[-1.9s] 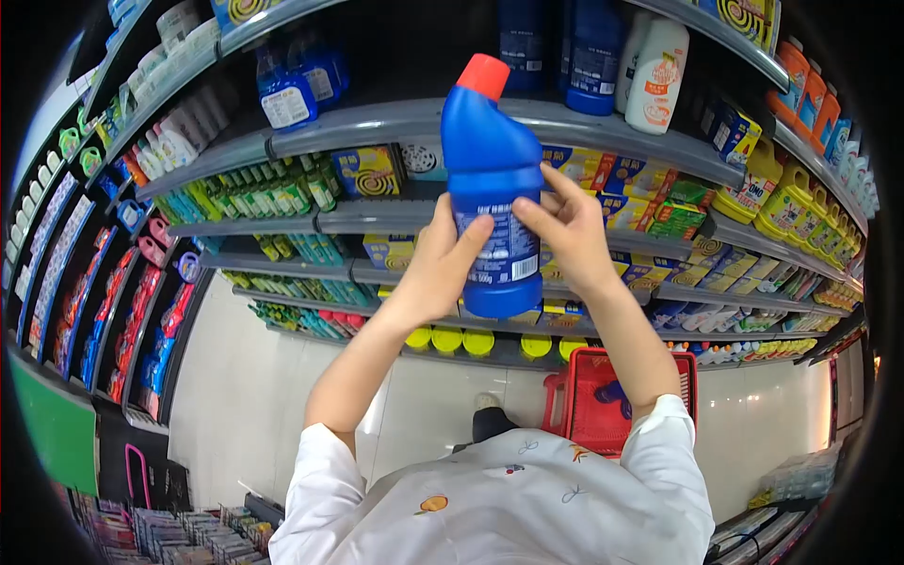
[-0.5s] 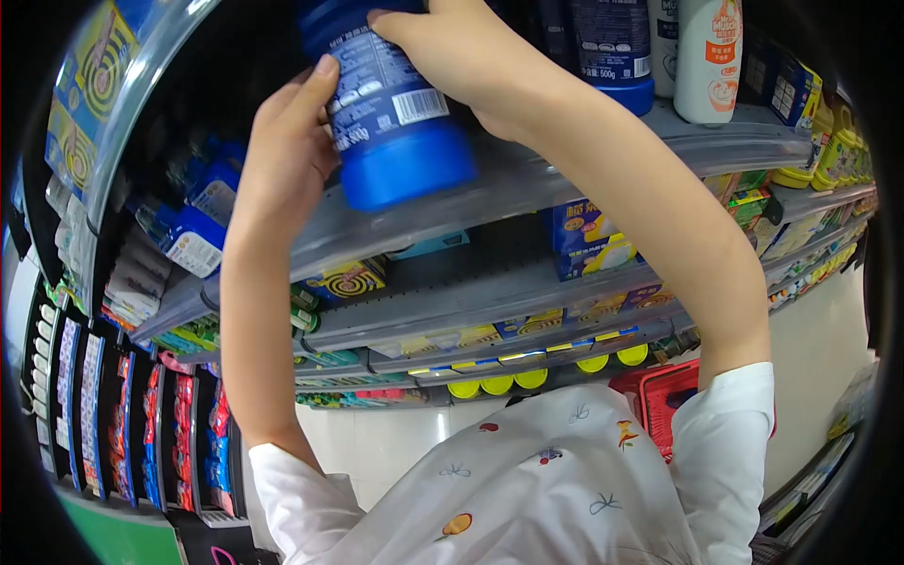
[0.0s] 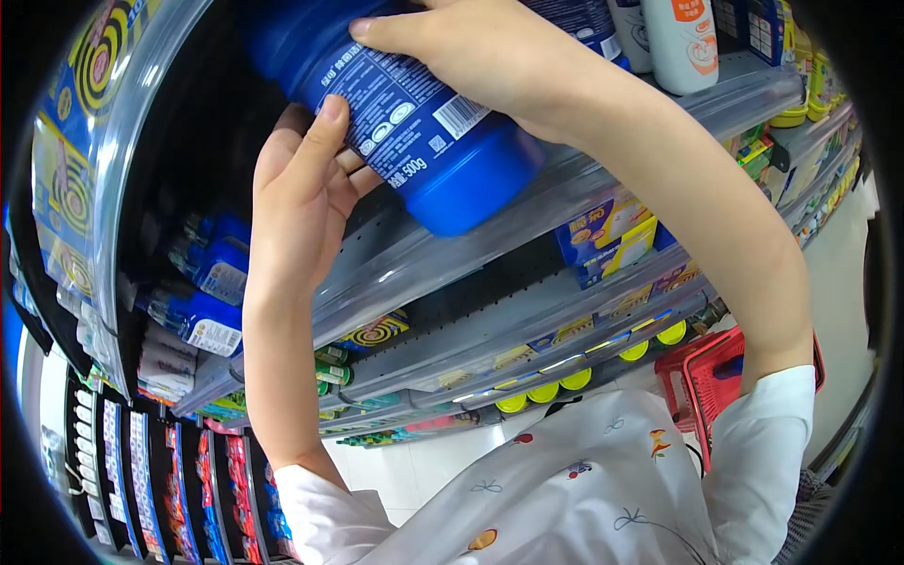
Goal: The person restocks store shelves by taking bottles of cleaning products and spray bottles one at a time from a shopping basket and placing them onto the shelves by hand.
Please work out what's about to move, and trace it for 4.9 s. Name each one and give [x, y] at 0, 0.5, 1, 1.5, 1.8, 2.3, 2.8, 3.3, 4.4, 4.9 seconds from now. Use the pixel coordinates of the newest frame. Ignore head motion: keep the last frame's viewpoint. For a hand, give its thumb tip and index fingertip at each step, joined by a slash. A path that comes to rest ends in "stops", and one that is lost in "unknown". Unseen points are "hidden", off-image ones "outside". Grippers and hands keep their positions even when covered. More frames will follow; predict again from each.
blue cleaner bottle with red cap: [403, 106] [377, 115] [352, 107] [365, 57] [368, 52] [343, 78] [367, 90] [299, 75] [306, 177] [230, 331]
left hand: [328, 90]/[360, 90] [324, 111]/[344, 118] [339, 121]/[337, 100] [379, 92]/[357, 66] [381, 89]/[360, 62] [333, 109]/[321, 88] [365, 92]/[329, 87] [294, 119]/[304, 95] [277, 166]/[281, 122] [218, 369]/[187, 235]
right hand: [369, 8]/[377, 12] [345, 83]/[321, 55] [339, 98]/[331, 79] [408, 119]/outside [404, 116]/outside [374, 138]/[411, 29] [408, 123]/[425, 69] [375, 127]/[394, 33] [306, 231]/[354, 166] [259, 400]/[239, 248]

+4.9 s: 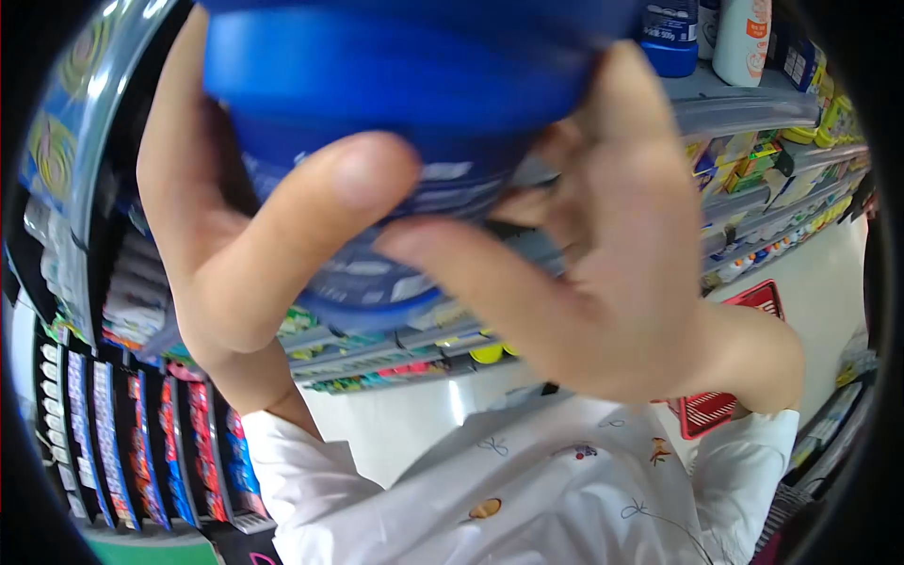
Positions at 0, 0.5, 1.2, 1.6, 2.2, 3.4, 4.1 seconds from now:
blue cleaner bottle with red cap: [395, 127] [569, 277] [482, 247] [518, 220] [534, 224] [620, 379] [740, 393]
left hand: [377, 175]/[308, 17] [533, 340]/[523, 241] [486, 214]/[460, 185] [512, 178]/[502, 159] [526, 182]/[515, 170] [617, 386]/[622, 343] [735, 415]/[737, 373]
right hand: [411, 254]/[484, 17] [531, 329]/[575, 261] [489, 229]/[496, 187] [516, 186]/[524, 150] [527, 191]/[533, 161] [611, 398]/[656, 360] [732, 421]/[758, 386]

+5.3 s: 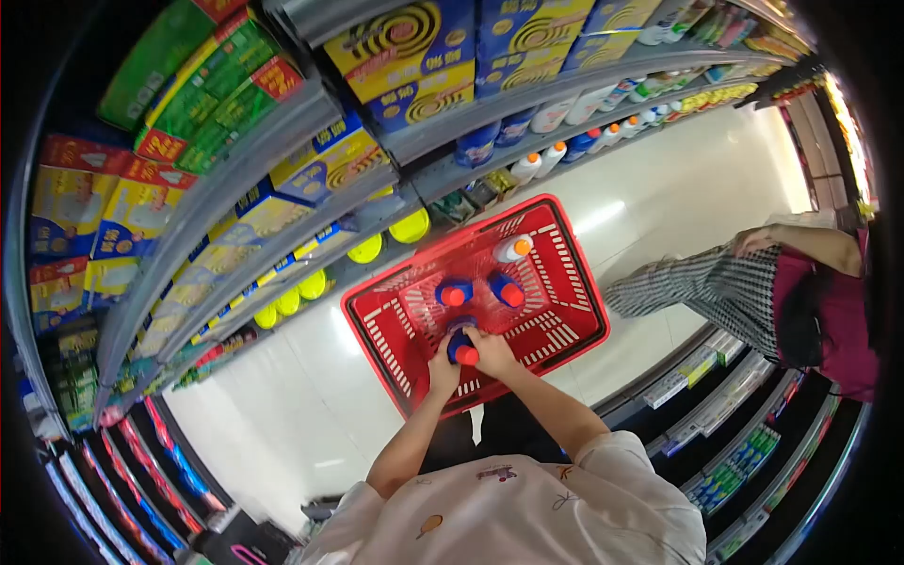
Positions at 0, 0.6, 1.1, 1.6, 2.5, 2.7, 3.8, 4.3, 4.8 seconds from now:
blue cleaner bottle with red cap: [463, 347] [470, 344] [487, 358] [534, 363] [711, 418] [729, 402] [711, 42] [665, 16] [661, 10]
left hand: [458, 354]/[450, 331] [473, 352]/[456, 331] [486, 384]/[481, 352] [525, 405]/[536, 367] [697, 448]/[727, 415] [719, 428]/[745, 391] [718, 58]/[715, 22] [676, 29]/[654, 8] [680, 24]/outside
right hand: [468, 352]/[466, 329] [485, 351]/[471, 323] [514, 372]/[493, 339] [573, 391]/[565, 348] [708, 435]/[729, 406] [728, 415]/[747, 384] [721, 61]/[713, 29] [674, 30]/[664, 9] [666, 25]/[660, 3]

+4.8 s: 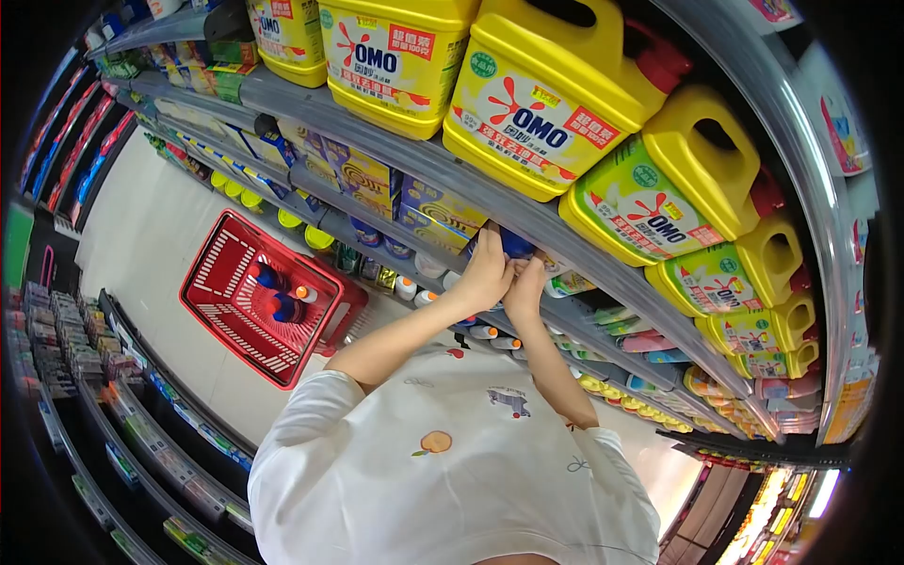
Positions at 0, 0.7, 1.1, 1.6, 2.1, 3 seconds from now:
blue cleaner bottle with red cap: [514, 243] [494, 245] [494, 245] [494, 245] [494, 245] hidden
left hand: [509, 262]/[498, 219] [504, 291]/[488, 250] [484, 329]/[484, 303] [414, 354]/[419, 334] [306, 329]/[308, 321] [311, 308]/[307, 286]
right hand: [506, 258]/[533, 243] [493, 288]/[528, 253] [467, 329]/[490, 287] [408, 349]/[421, 310] [314, 280]/[307, 297] [312, 309]/[314, 291]

